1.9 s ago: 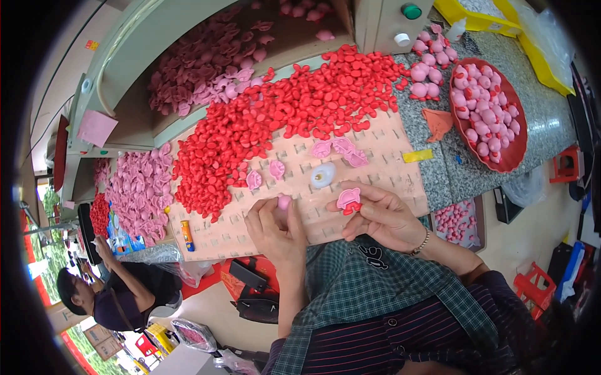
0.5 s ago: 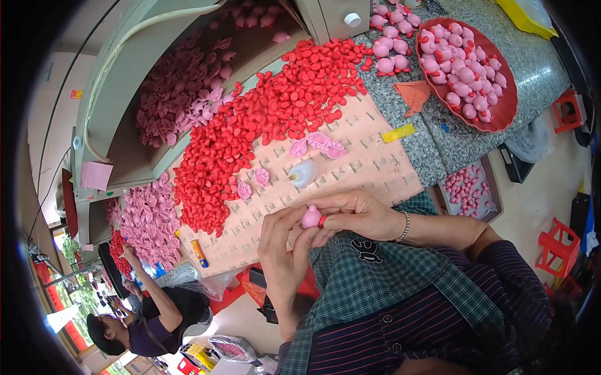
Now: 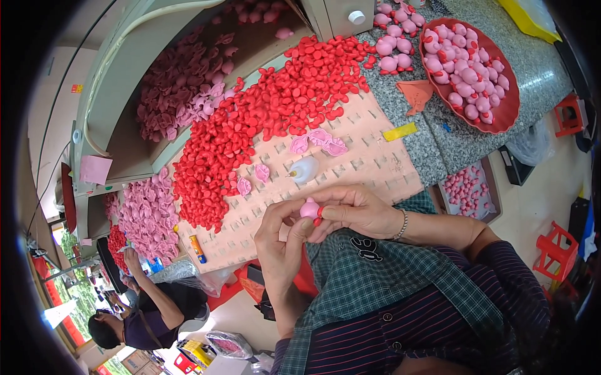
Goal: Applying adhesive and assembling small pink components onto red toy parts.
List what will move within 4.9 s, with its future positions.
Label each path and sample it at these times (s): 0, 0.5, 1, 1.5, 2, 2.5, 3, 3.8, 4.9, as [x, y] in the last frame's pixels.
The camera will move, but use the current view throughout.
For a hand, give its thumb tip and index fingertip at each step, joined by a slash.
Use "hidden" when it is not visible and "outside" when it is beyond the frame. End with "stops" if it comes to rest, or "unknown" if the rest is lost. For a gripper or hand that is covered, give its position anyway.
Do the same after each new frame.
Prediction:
pink toy body with red feet: [315, 212] [308, 207] [311, 211] [323, 205] [325, 218] [325, 224] [326, 217] [318, 211] [322, 209]
pink domed half shell: [308, 209] [304, 203] [308, 208] [322, 203] [323, 219] [324, 225] [326, 218] [315, 210] [324, 206]
left hand: [308, 220]/[300, 202] [317, 213]/[298, 192] [313, 212]/[297, 199] [323, 219]/[307, 212] [322, 225]/[311, 225] [335, 233]/[309, 222] [337, 225]/[313, 215] [305, 213]/[302, 205] [317, 218]/[312, 202]
right hand: [326, 210]/[303, 200] [321, 205]/[301, 200] [322, 203]/[305, 201] [332, 210]/[311, 198] [334, 231]/[312, 208] [332, 235]/[314, 212] [338, 220]/[320, 211] [328, 205]/[314, 198] [332, 217]/[321, 195]

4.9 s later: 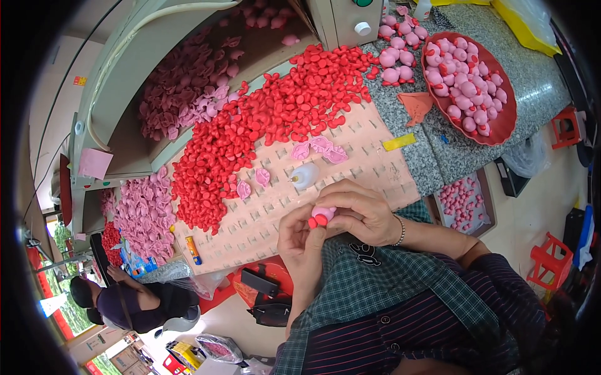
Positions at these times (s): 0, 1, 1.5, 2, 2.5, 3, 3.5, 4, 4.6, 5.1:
pink toy body with red feet: [321, 216] [309, 226] [307, 221] [313, 222] [327, 210] [335, 204] stops
pink domed half shell: [323, 213] [312, 227] [309, 221] [320, 223] [328, 214] [334, 208] [335, 203] stops
left hand: [316, 224]/[311, 209] [298, 233]/[305, 216] [296, 230]/[303, 212] [308, 229]/[302, 214] [331, 221]/[315, 211] [336, 216]/[323, 210] [335, 214]/[328, 207] [334, 212]/[327, 209] [336, 217]/[326, 211] [332, 214]/[327, 211]
right hand: [331, 223]/[322, 202] [350, 198]/[350, 190] [358, 198]/[366, 196] [324, 231]/[315, 214] [338, 216]/[327, 200] [344, 209]/[333, 195] [346, 209]/[333, 193] [344, 208]/[330, 195] stops

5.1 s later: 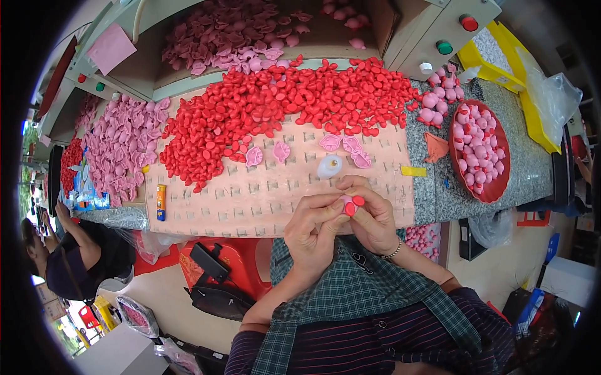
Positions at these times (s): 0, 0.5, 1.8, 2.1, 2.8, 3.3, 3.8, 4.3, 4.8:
pink toy body with red feet: [351, 204] [350, 206] [338, 216] [336, 215] stops
pink domed half shell: [347, 202] [346, 203] [337, 217] [336, 216] stops
left hand: [343, 211]/[342, 206] [341, 214]/[340, 208] [336, 227]/[321, 201] [336, 225]/[321, 198] [339, 223]/[323, 196] [339, 220]/[324, 195] [341, 219]/[326, 193] [341, 222]/[324, 199] [336, 219]/[321, 191]
right hand: [352, 212]/[344, 196] [351, 214]/[343, 196] [342, 227]/[339, 196] [340, 225]/[335, 207] [341, 222]/[336, 206] [345, 220]/[346, 202] [343, 220]/[351, 193] [345, 220]/[349, 194] [339, 219]/[348, 191]

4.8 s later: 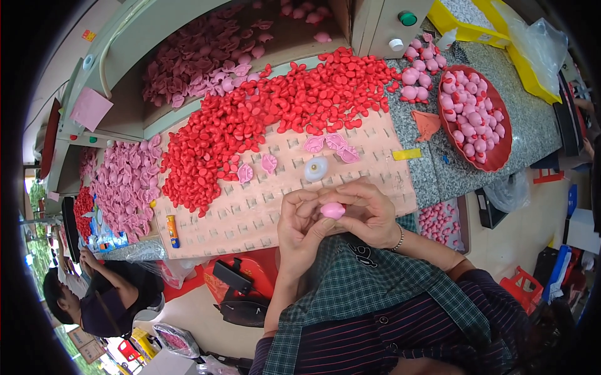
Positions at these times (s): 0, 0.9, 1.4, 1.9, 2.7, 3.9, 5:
pink toy body with red feet: [332, 210] [341, 210] [332, 214] [339, 210] [338, 210] [469, 106] hidden
pink domed half shell: [332, 211] [343, 205] [332, 217] [334, 211] [333, 209] [469, 106] hidden
pink hollow half shell: [348, 154] [348, 154] [348, 154] [348, 154] [348, 154] [348, 154] [362, 156]
left hand: [333, 219]/[313, 194] [347, 221]/[328, 197] [341, 221]/[323, 206] [342, 221]/[326, 208] [333, 219]/[328, 213] [311, 206]/[309, 200] [283, 196]/[273, 188]
right hand: [337, 217]/[339, 189] [347, 213]/[339, 186] [348, 220]/[334, 193] [352, 213]/[340, 195] [344, 219]/[337, 200] [470, 111]/[475, 101] [358, 158]/[355, 148]

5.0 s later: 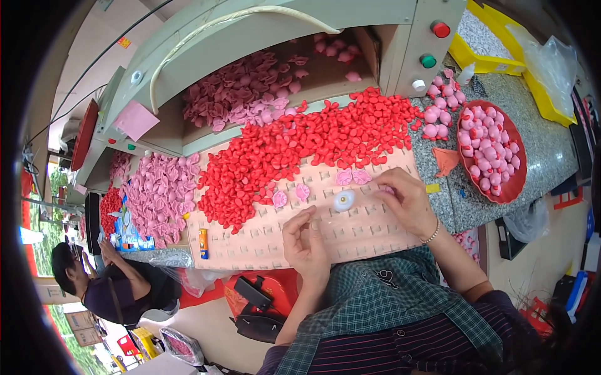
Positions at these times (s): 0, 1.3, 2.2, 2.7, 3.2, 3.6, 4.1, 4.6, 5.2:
pink hollow half shell: [386, 190] [391, 211] [366, 228] [362, 239] [362, 234] [360, 237] [360, 239] [359, 242] [369, 228]
red toy feet piece: hidden [298, 192] [339, 235] [341, 239] [346, 241] [346, 238] [349, 236] [346, 237] [358, 233]
left hand: [313, 222]/[305, 214] [299, 196]/[293, 191] [342, 239]/[337, 231] [339, 244]/[328, 224] [343, 244]/[344, 228] [344, 243]/[341, 227] [346, 239]/[350, 226] [344, 242]/[354, 236] [362, 241]/[353, 227]
right hand: [383, 192]/[380, 182] [392, 214]/[389, 204] [370, 231]/[363, 219] [363, 240]/[356, 229] [366, 237]/[360, 226] [363, 241]/[356, 229] [362, 245]/[356, 228] [361, 250]/[357, 233] [370, 237]/[361, 229]

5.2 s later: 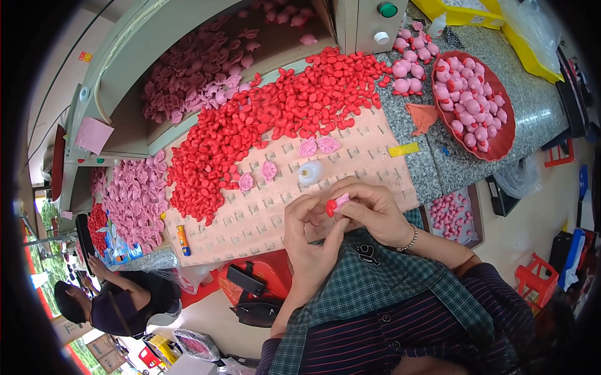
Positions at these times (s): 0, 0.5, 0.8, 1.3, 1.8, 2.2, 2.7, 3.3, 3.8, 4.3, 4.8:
pink hollow half shell: [341, 201] [339, 198] [338, 194] [333, 195] [331, 195] [332, 200] [329, 198] [328, 202] [353, 178] stops
red toy feet piece: [331, 207] [332, 200] [330, 198] [327, 197] [323, 199] [322, 205] [326, 211] [332, 216] [354, 189] [357, 183] [352, 186]
white glue bottle with yellow tip: [310, 172] [310, 172] [310, 172] [310, 172] [310, 172] [310, 172] [310, 172] [310, 172] [310, 172] [303, 177] [299, 199]
left hand: [336, 215]/[324, 201] [343, 211]/[328, 192] [335, 209]/[326, 189] [336, 211]/[322, 188] [327, 213]/[320, 201] [333, 212]/[318, 197] [328, 213]/[315, 203] [322, 213]/[323, 206] [311, 206]/[280, 191] [314, 183]/[290, 165] [292, 206]/[296, 185]
right hand: [344, 210]/[332, 203] [343, 194]/[332, 195] [342, 193]/[333, 193] [339, 190]/[330, 192] [334, 192]/[330, 200] [334, 204]/[329, 202] [336, 207]/[323, 189] [338, 207]/[323, 193] [368, 176]/[345, 167] [373, 173]/[350, 156] [368, 175]/[344, 162]

